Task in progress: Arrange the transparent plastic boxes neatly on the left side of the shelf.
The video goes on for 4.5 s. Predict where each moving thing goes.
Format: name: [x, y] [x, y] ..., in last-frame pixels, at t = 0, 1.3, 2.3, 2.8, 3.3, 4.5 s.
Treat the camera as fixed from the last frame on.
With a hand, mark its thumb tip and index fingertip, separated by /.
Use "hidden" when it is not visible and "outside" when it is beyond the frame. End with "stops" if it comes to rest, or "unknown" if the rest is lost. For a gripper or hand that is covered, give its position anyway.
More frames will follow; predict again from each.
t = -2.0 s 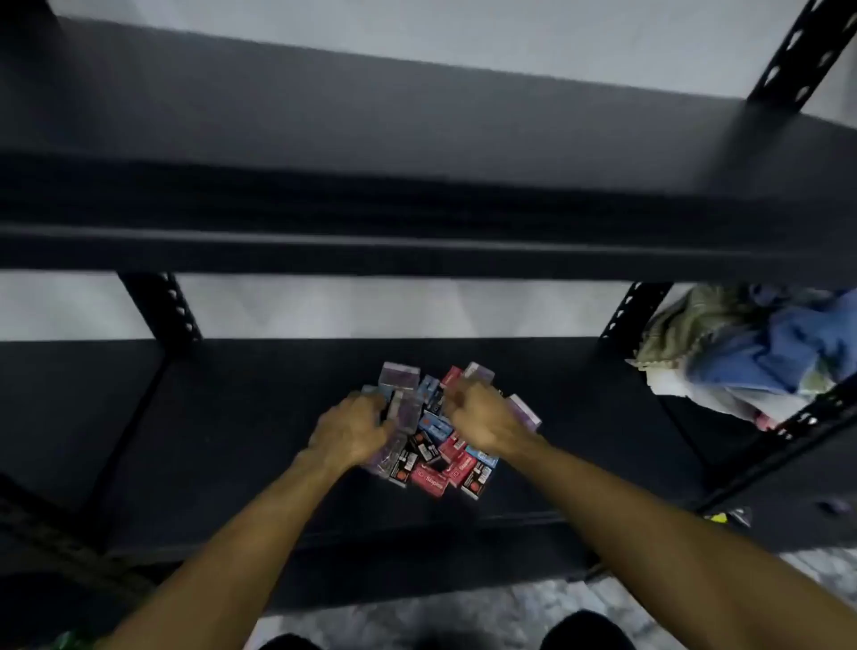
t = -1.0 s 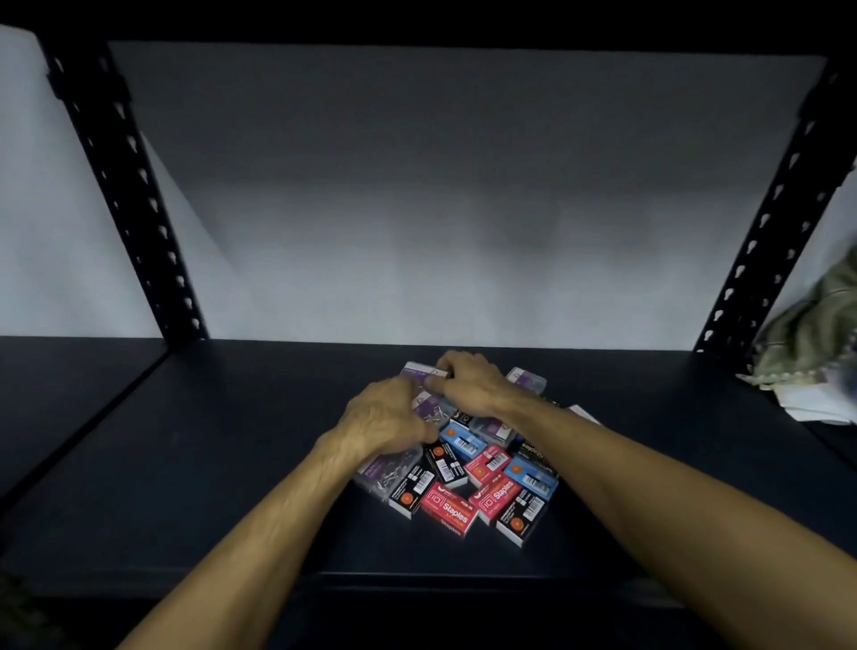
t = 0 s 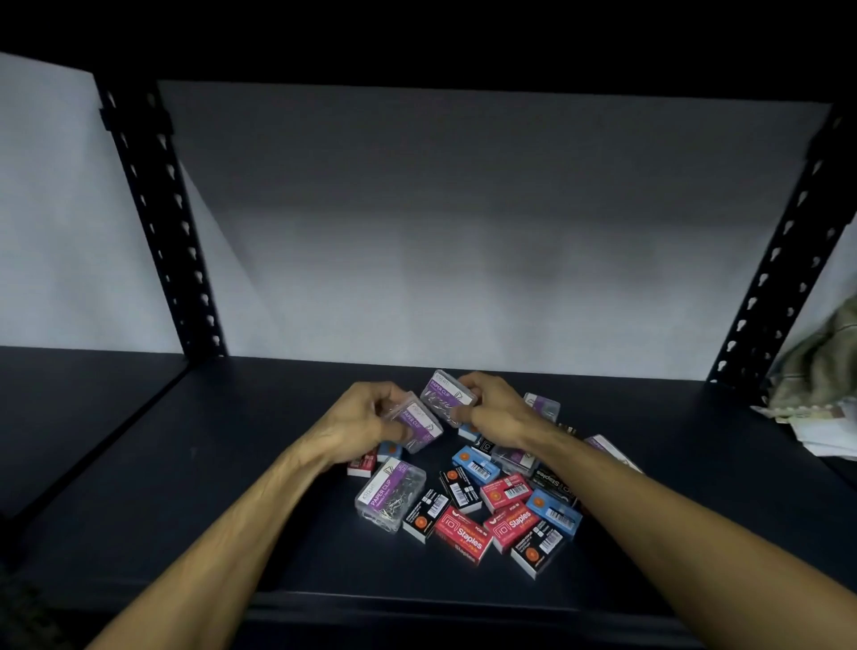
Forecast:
clear paper clip box with purple label: [415, 423] [264, 407] stops
clear paper clip box with purple label: [447, 397] [336, 401] [327, 408] stops
clear paper clip box with purple label: [514, 458] [514, 458] [514, 458] [514, 458] [514, 458] [525, 440]
clear paper clip box with purple label: [541, 407] [541, 407] [541, 407] [541, 407] [534, 413] [558, 428]
left hand: [409, 434]/[412, 412] [246, 423]/[261, 397] [244, 423]/[259, 397] [314, 364]/[311, 334] [506, 419]/[507, 395] [517, 455]/[531, 418]
right hand: [451, 413]/[454, 384] [344, 401]/[336, 384] [337, 407]/[332, 379] [385, 388]/[383, 361] [535, 396]/[531, 379] [564, 436]/[559, 411]

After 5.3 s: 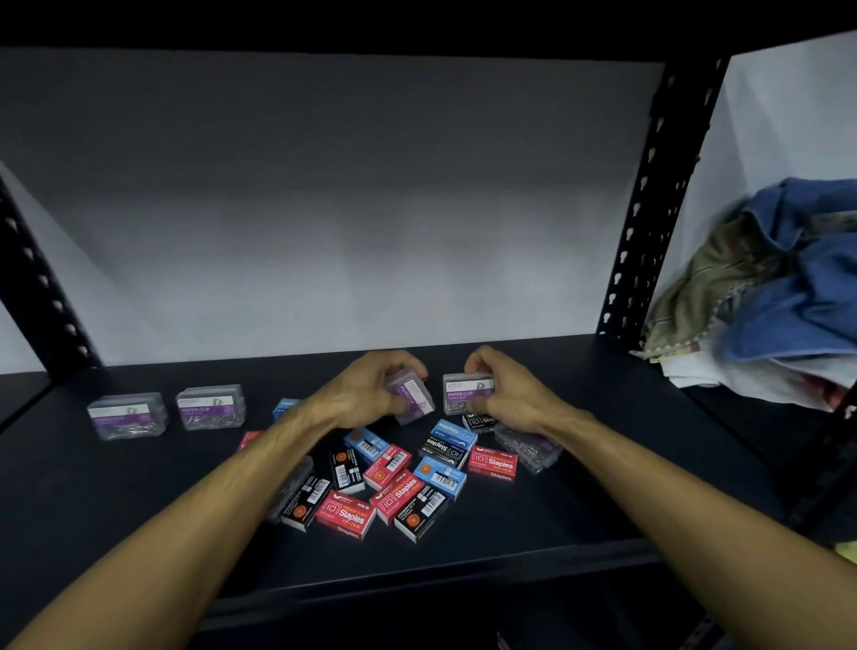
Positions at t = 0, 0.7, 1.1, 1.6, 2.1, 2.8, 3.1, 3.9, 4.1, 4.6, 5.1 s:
clear paper clip box with purple label: [410, 395] [391, 403] [312, 394] [120, 451] [78, 468] [86, 463] stops
clear paper clip box with purple label: [467, 393] [465, 388] [394, 389] [237, 431] [191, 452] [190, 449] [182, 446] stops
clear paper clip box with purple label: [292, 488] [292, 488] [292, 488] [292, 488] [292, 488] [292, 488] [292, 488] [272, 494] [291, 476] [406, 409] [428, 416]
clear paper clip box with purple label: [530, 448] [530, 448] [530, 448] [530, 448] [530, 448] [530, 448] [530, 448] [530, 448] [527, 442] [519, 428] [515, 421]
left hand: [411, 408]/[424, 374] [388, 411]/[399, 385] [309, 403]/[321, 374] [114, 461]/[138, 425] [66, 481]/[103, 444] [80, 469]/[112, 423] [103, 421]/[115, 386] [320, 473]/[312, 436] [334, 455]/[337, 423] [418, 434]/[422, 365] [440, 441]/[452, 374]
right hand: [468, 404]/[469, 374] [466, 398]/[457, 368] [396, 403]/[386, 369] [240, 449]/[228, 412] [187, 464]/[186, 422] [184, 463]/[182, 417] [202, 445]/[205, 399] [415, 418]/[414, 391] [464, 417]/[470, 390] [505, 427]/[538, 424] [499, 446]/[517, 409]

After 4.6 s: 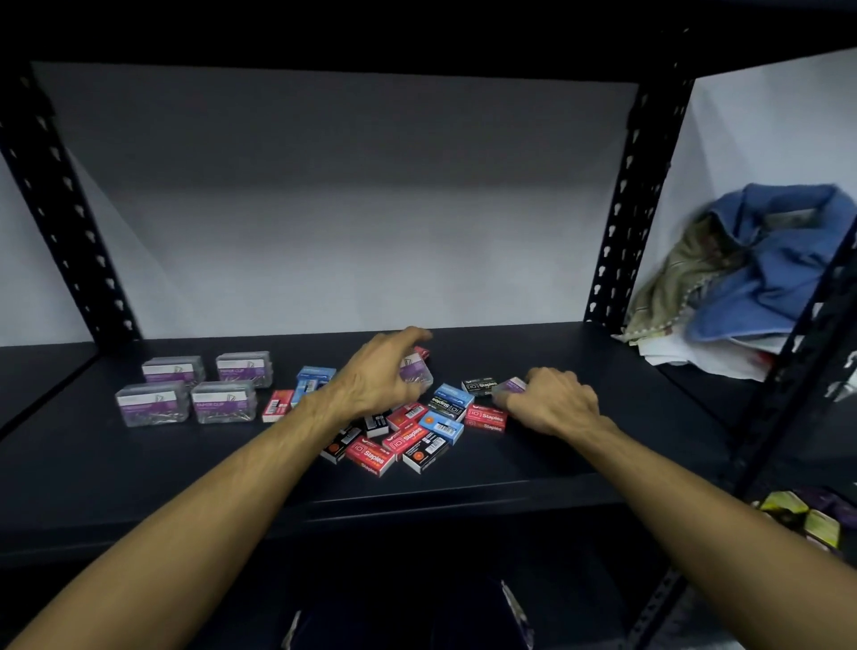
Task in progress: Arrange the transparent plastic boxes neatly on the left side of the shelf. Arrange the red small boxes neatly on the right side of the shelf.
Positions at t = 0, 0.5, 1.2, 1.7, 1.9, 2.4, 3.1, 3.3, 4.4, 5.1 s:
clear paper clip box with purple label: [414, 371] [432, 379] [405, 375] [349, 382] [296, 390] [156, 435] [133, 441] [132, 442] [124, 440] [124, 440]
clear paper clip box with purple label: [510, 391] [507, 384] [483, 374] [416, 374] [361, 385] [244, 428] [201, 437] stops
left hand: [424, 390]/[428, 334] [442, 398]/[453, 342] [412, 386]/[423, 353] [349, 393]/[366, 357] [293, 402]/[310, 367] [139, 454]/[167, 412] [122, 458]/[146, 419] [123, 459]/[145, 418] [175, 357]/[175, 345] [381, 359]/[385, 355]
right hand: [498, 388]/[527, 390] [493, 404]/[508, 373] [488, 378]/[478, 353] [418, 380]/[409, 353] [365, 389]/[356, 358] [250, 434]/[234, 405] [202, 444]/[194, 410] [202, 445]/[193, 410] [232, 392]/[236, 379] [428, 365]/[426, 362]

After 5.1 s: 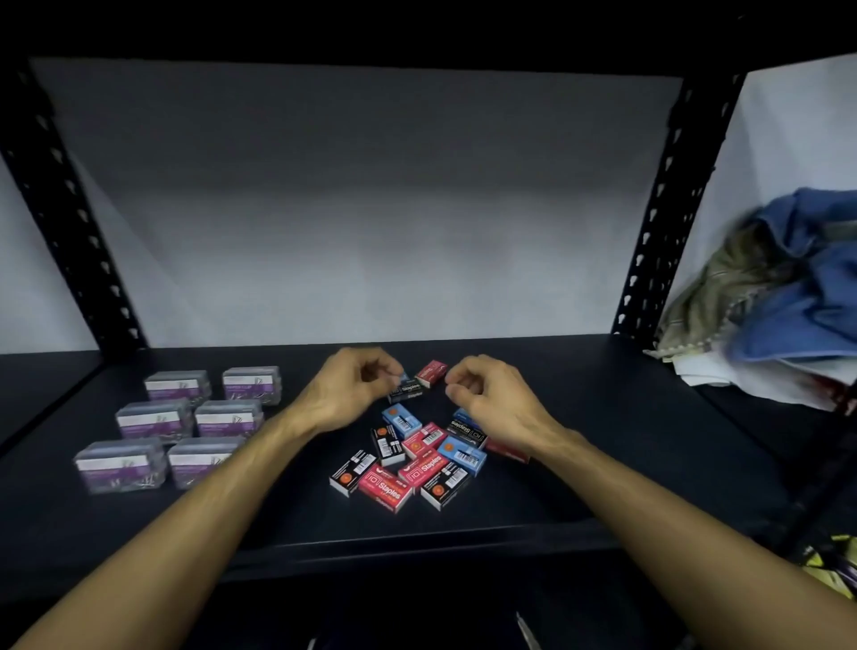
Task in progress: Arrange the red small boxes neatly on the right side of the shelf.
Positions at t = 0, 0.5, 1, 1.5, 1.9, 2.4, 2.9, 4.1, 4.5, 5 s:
small red staples box: [423, 469] [423, 469] [423, 469] [422, 470] [430, 462] [420, 458] [410, 444] [401, 430] [405, 434] [427, 387]
small red staples box: [423, 440] [423, 440] [423, 440] [437, 435] [437, 437] [440, 433] [442, 427] [439, 433] [440, 433] [472, 390]
left hand: [397, 379]/[401, 374] [394, 369]/[402, 364] [425, 382]/[430, 375] [439, 464]/[431, 447] [435, 468]/[438, 446] [418, 466]/[423, 442] [406, 457]/[416, 433] [394, 436]/[411, 418] [404, 436]/[408, 425] [425, 389]/[430, 383]
right hand: [448, 387]/[446, 383] [438, 402]/[433, 389] [437, 417]/[426, 400] [434, 430]/[424, 417] [437, 433]/[425, 419] [440, 431]/[432, 418] [446, 429]/[443, 416] [442, 435]/[433, 411] [443, 442]/[440, 425] [476, 397]/[470, 390]

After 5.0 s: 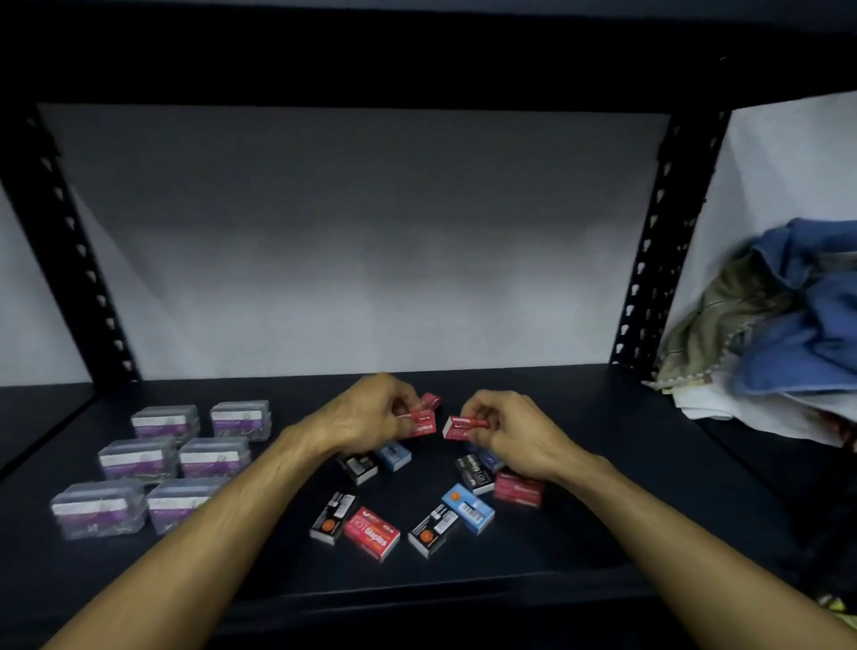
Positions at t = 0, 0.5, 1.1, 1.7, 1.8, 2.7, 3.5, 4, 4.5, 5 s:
small red staples box: [419, 423] [537, 402] [575, 406] stops
small red staples box: [465, 428] [599, 405] [621, 404] [616, 403] stops
small black staples box: [335, 516] [335, 516] [335, 516] [335, 516] [335, 516] [335, 516] [335, 516] [335, 516] [328, 523] [336, 497]
small black staples box: [358, 465] [358, 465] [358, 465] [358, 465] [358, 465] [358, 465] [358, 465] [358, 465] [365, 459] [376, 461]
left hand: [417, 425]/[423, 419] [538, 404]/[540, 397] [573, 407]/[576, 400] [571, 408]/[576, 400] [571, 408]/[577, 401] [551, 384]/[543, 352] [390, 406]/[387, 388] [355, 459]/[356, 445] [357, 509]/[349, 484] [351, 503]/[358, 465]
right hand: [470, 433]/[464, 426] [602, 410]/[596, 405] [634, 409]/[618, 405] [628, 403]/[610, 402] [627, 403]/[612, 402] [615, 393]/[615, 357] [470, 404]/[466, 374] [380, 438]/[374, 429] [341, 472]/[347, 446] [368, 469]/[361, 442]

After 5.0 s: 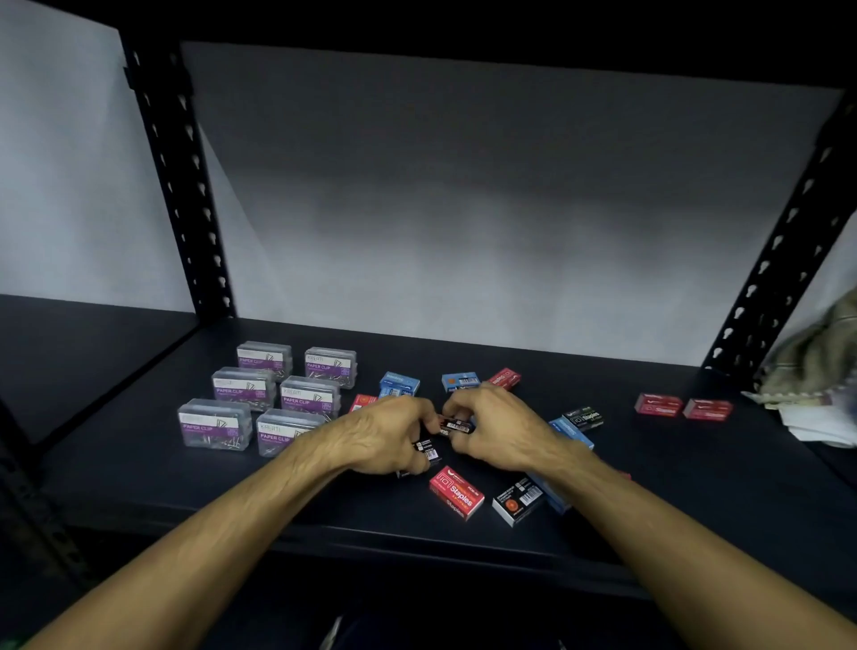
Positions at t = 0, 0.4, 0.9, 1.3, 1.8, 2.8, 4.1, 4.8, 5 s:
small black staples box: [423, 453] [420, 443] [424, 440] [431, 434] [427, 449] [432, 408] [562, 392] stops
small black staples box: [457, 426] [456, 420] [457, 420] [464, 420] [465, 421] [482, 407] [598, 399] stops
left hand: [433, 461]/[439, 427] [425, 458]/[441, 433] [432, 453]/[426, 432] [437, 444]/[433, 429] [439, 464]/[444, 426] [439, 421]/[455, 402] [559, 395]/[572, 389] [561, 398]/[574, 387] [564, 398]/[574, 371]
right hand: [448, 432]/[441, 406] [461, 419]/[447, 400] [461, 425]/[449, 404] [466, 424]/[455, 408] [469, 427]/[457, 411] [491, 414]/[475, 399] [613, 397]/[595, 387] stops

